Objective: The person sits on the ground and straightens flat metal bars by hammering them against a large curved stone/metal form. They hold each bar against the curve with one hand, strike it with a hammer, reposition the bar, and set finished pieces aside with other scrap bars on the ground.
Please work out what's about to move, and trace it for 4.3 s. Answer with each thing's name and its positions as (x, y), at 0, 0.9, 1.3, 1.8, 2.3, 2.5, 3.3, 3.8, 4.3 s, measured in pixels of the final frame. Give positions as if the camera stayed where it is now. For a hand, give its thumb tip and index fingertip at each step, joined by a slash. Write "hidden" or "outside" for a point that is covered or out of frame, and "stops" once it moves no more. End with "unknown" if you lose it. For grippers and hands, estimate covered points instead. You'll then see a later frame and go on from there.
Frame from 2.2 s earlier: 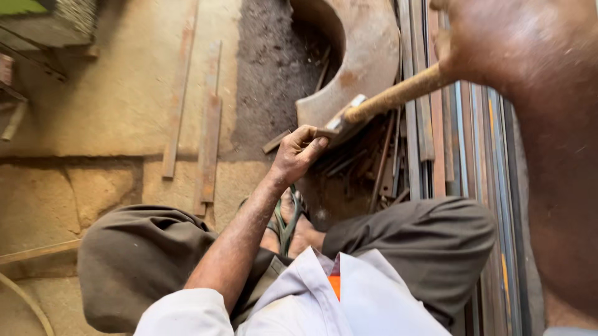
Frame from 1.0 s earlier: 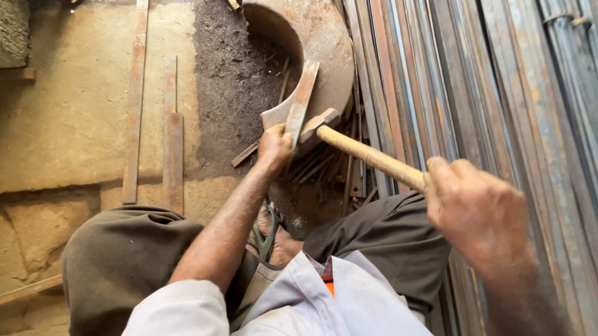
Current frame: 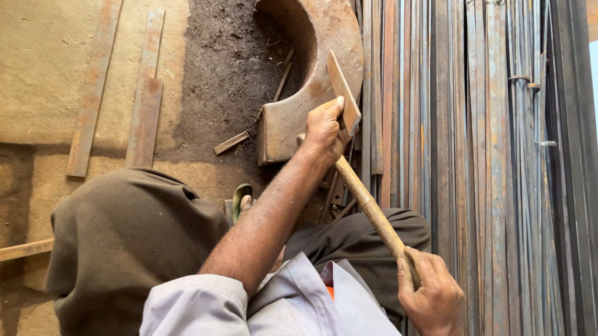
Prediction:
wooden-handled hammer: (360, 194) (331, 196) (332, 194) (390, 96) (354, 108) (370, 81) (333, 137) (331, 195) (333, 190)
short rusty flat metal bar: (343, 91) (263, 122) (252, 131) (254, 127) (254, 126) (254, 126) (258, 124) (305, 111) (346, 85)
left hand: (339, 99)/(349, 101) (246, 138)/(228, 143) (229, 136)/(212, 146) (229, 133)/(210, 150) (232, 131)/(211, 142) (233, 132)/(211, 144) (236, 132)/(216, 142) (291, 125)/(287, 123) (343, 91)/(352, 94)
right hand: (400, 261)/(407, 249) (337, 193)/(324, 190) (328, 192)/(325, 189) (367, 128)/(383, 106) (350, 125)/(351, 105) (355, 102)/(355, 92) (325, 141)/(330, 142) (336, 191)/(319, 194) (340, 191)/(322, 194)

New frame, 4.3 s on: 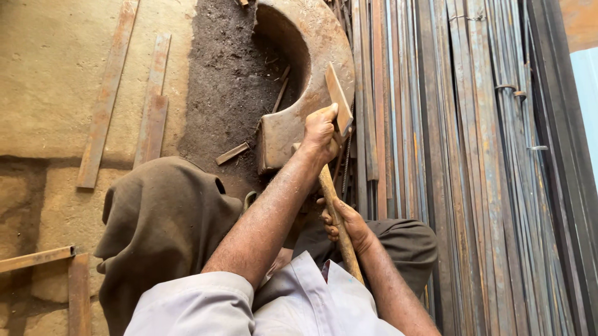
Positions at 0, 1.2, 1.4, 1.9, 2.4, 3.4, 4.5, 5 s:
wooden-handled hammer: (331, 198) (433, 147) (491, 121) (375, 110) (376, 104) (334, 202) (334, 198) (389, 139)
short rusty flat metal bar: (338, 98) (281, 115) (284, 115) (278, 118) (278, 120) (335, 107) (286, 111) (286, 112)
left hand: (336, 103)/(345, 106) (256, 135)/(245, 120) (253, 136)/(243, 119) (249, 141)/(239, 127) (248, 139)/(238, 125) (335, 112)/(343, 118) (254, 130)/(255, 119) (250, 141)/(253, 106)
right hand: (338, 198)/(320, 202) (427, 166)/(420, 155) (541, 86)/(540, 66) (362, 117)/(368, 109) (361, 108)/(370, 90) (332, 204)/(322, 202) (329, 207)/(322, 200) (379, 160)/(378, 158)

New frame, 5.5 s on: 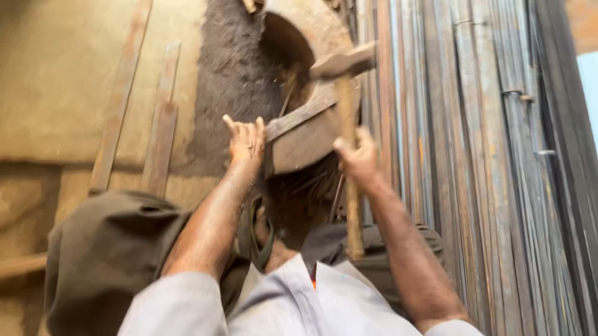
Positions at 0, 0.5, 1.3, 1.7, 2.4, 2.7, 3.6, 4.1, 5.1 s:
wooden-handled hammer: (349, 135) (333, 130) (335, 213) (337, 211) (336, 205) (333, 201) (380, 155) (348, 154) (334, 207)
short rusty flat metal bar: (292, 119) (286, 124) (332, 127) (341, 112) (339, 114) (314, 120) (291, 119) (287, 121) (341, 106)
left hand: (254, 138)/(260, 111) (251, 143)/(254, 118) (330, 137)/(335, 141) (336, 117)/(344, 123) (335, 116)/(344, 122) (306, 144)/(302, 142) (269, 127)/(253, 131) (269, 127)/(254, 127) (335, 112)/(348, 123)
right hand: (335, 143)/(342, 134) (340, 145)/(344, 143) (330, 211)/(321, 207) (333, 212)/(323, 209) (334, 214)/(324, 209) (332, 211)/(323, 204) (375, 169)/(372, 160) (335, 151)/(339, 149) (337, 200)/(323, 203)

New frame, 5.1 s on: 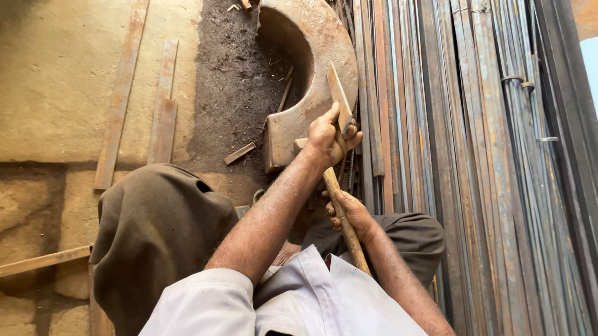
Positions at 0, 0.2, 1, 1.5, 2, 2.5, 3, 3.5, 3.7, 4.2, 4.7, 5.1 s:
wooden-handled hammer: (336, 198) (338, 198) (339, 198) (339, 197) (340, 196) (335, 196) (334, 193) (391, 155) (486, 93) (368, 145) (343, 196) (343, 197)
short rusty flat metal bar: (339, 97) (341, 95) (348, 98) (350, 99) (351, 99) (306, 106) (312, 90) (313, 88) (313, 88) (316, 97) (340, 101) (354, 87)
left hand: (334, 103)/(347, 113) (337, 101)/(351, 111) (334, 95)/(353, 105) (335, 94)/(354, 105) (340, 91)/(357, 106) (288, 140)/(279, 124) (282, 114)/(283, 111) (283, 115)/(284, 113) (282, 115)/(285, 116) (288, 116)/(289, 115) (330, 108)/(341, 123) (328, 77)/(363, 103)

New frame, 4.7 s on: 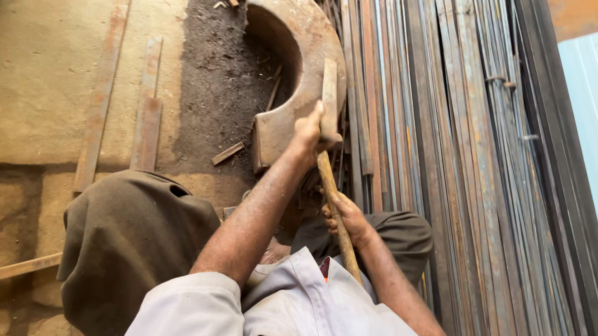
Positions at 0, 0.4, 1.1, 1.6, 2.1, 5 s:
wooden-handled hammer: (333, 196) (332, 197) (332, 192) (334, 194) (347, 196) hidden
short rusty flat metal bar: (329, 101) (342, 87) (281, 99) (156, 116) (138, 133) (138, 133)
left hand: (319, 108)/(330, 123) (317, 76)/(352, 102) (284, 126)/(277, 127) (167, 145)/(154, 144) (234, 162)/(226, 156) (245, 208)/(238, 215)
right hand: (334, 195)/(322, 191) (335, 195)/(322, 193) (335, 189)/(321, 188) (335, 192)/(322, 189) (352, 231)/(349, 201) unknown

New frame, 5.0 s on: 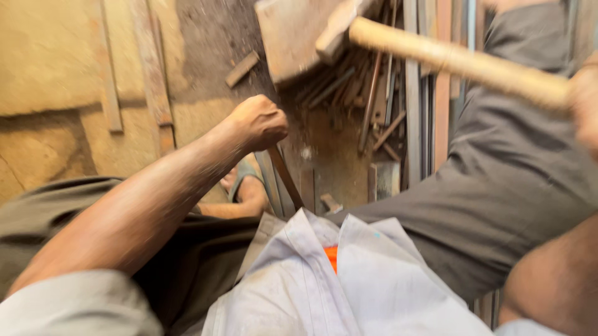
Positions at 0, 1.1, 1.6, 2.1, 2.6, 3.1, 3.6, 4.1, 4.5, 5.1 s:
wooden-handled hammer: hidden (391, 99) (397, 113) (408, 128) (408, 122) (402, 116) (377, 115) outside outside outside
blue-grey flat metal bar: (283, 173) (279, 33) (314, 7) outside outside outside outside outside outside outside
left hand: (266, 129)/(258, 138) (256, 87)/(246, 73) (314, 29)/(324, 39) outside outside (313, 25)/(313, 44) (271, 19)/(266, 32) (268, 1)/(256, 20) (263, 13)/(250, 33) (252, 18)/(237, 34)

